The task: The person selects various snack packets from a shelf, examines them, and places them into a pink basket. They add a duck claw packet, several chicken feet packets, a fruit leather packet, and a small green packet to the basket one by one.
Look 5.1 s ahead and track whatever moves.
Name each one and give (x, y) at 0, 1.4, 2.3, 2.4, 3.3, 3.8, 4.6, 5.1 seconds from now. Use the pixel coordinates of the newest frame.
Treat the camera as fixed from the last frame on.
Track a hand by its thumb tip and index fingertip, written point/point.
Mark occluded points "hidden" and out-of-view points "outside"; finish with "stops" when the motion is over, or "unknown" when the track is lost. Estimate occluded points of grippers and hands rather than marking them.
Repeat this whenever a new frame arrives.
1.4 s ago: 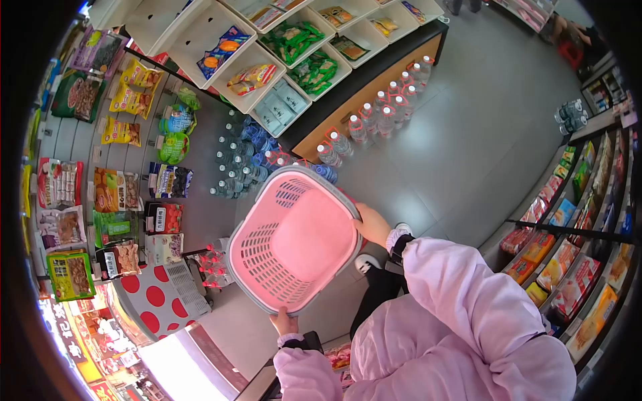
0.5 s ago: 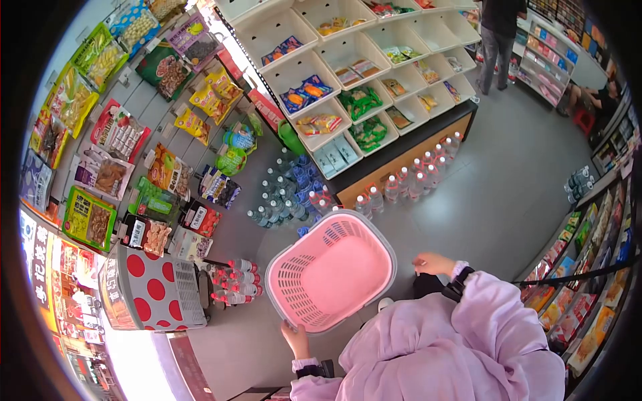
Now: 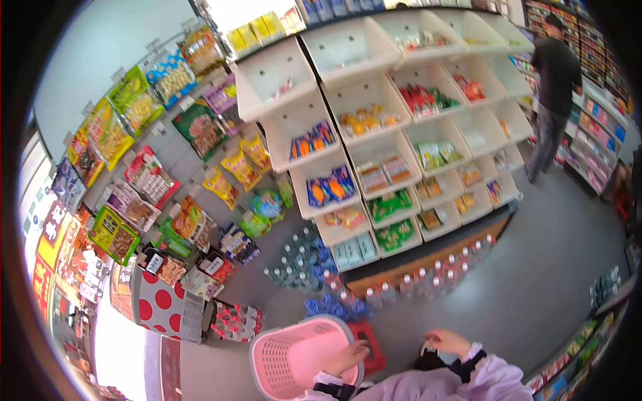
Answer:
white and red duck claw packet: (278, 91) (278, 91) (279, 87) (278, 89) (312, 108) (376, 183) (432, 241) (419, 297)
left hand: (367, 351)/(366, 341) (271, 93)/(271, 85) (273, 93)/(275, 88) (266, 91)/(266, 85) (305, 118)/(304, 113) (387, 194)/(373, 181) (447, 249)/(431, 241) (440, 303)/(418, 300)
right hand: (427, 343)/(426, 337) (326, 94)/(316, 89) (277, 91)/(276, 91) (277, 87)/(277, 87) (350, 119)/(337, 110) (421, 191)/(412, 182) (465, 241)/(458, 241) (453, 285)/(446, 285)

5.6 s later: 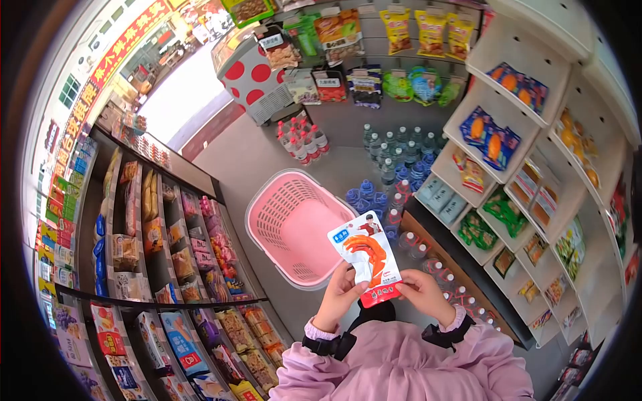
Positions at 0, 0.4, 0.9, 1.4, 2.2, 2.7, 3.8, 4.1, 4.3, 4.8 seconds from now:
white and red duck claw packet: (367, 259) (310, 222) (309, 222) (329, 231) stops
white and red duck claw packet: (527, 20) (527, 20) (527, 20) (527, 20) (527, 20) (527, 20) (544, 33) (546, 37) (549, 37) (543, 8)
left hand: (368, 285)/(360, 259) (307, 229)/(303, 219) (306, 226)/(307, 222) (328, 237)/(327, 235) (344, 228)/(348, 222) (483, 227)/(485, 214) (561, 38)/(542, 23) (563, 39)/(552, 21) (562, 33)/(550, 15) unknown
right hand: (397, 286)/(393, 278) (333, 232)/(332, 228) (325, 223)/(325, 218) (332, 241)/(329, 234) (400, 265)/(399, 249) (538, 265)/(539, 241) unknown

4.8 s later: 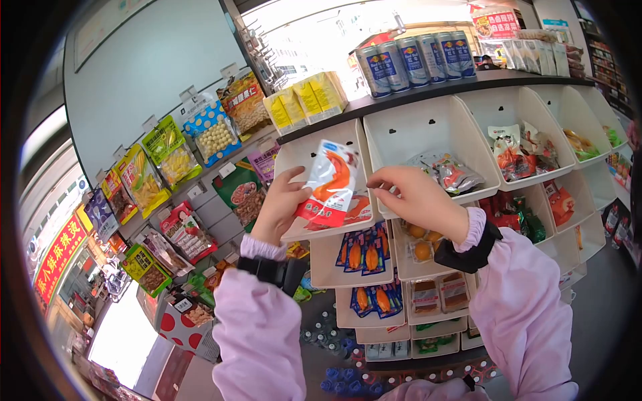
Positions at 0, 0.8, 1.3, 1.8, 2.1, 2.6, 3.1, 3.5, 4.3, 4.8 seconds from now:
white and red duck claw packet: (330, 183) (344, 337) (373, 391) outside outside outside stops
left hand: (311, 191)/(305, 169) (340, 365)/(328, 350) outside outside outside outside outside outside (376, 400)/(373, 395) (433, 361)/(429, 333)
right hand: (381, 193)/(375, 186) (373, 353)/(368, 349) (397, 396)/(392, 393) outside outside outside outside outside outside (494, 349)/(478, 345)

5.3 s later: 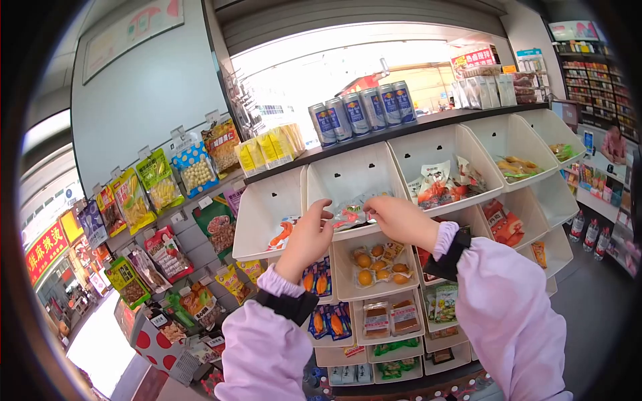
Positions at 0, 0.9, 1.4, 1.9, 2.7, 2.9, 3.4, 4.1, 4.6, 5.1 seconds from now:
silver chicken feet packet: (349, 214) (351, 215) (342, 195) (340, 213) outside outside outside outside stops
left hand: (329, 224)/(328, 204) (349, 219)/(335, 208) (326, 198)/(322, 182) (327, 247)/(314, 224) outside outside outside outside unknown
right hand: (379, 214)/(369, 209) (357, 217)/(359, 213) (350, 214)/(357, 200) (359, 223)/(357, 211) outside outside outside outside unknown

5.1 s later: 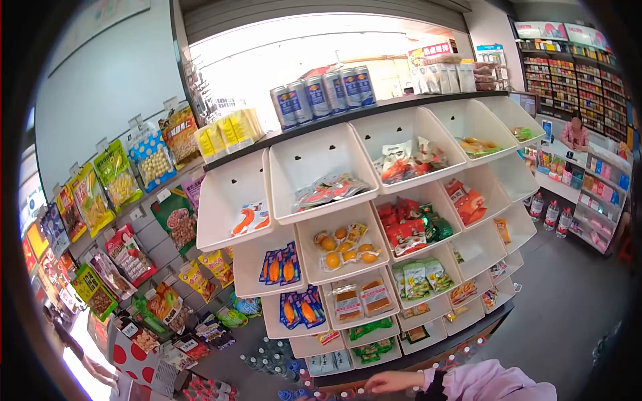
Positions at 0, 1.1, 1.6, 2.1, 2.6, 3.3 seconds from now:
silver chicken feet packet: (329, 191) (335, 191) (341, 191) (343, 176) (352, 178) (330, 354)

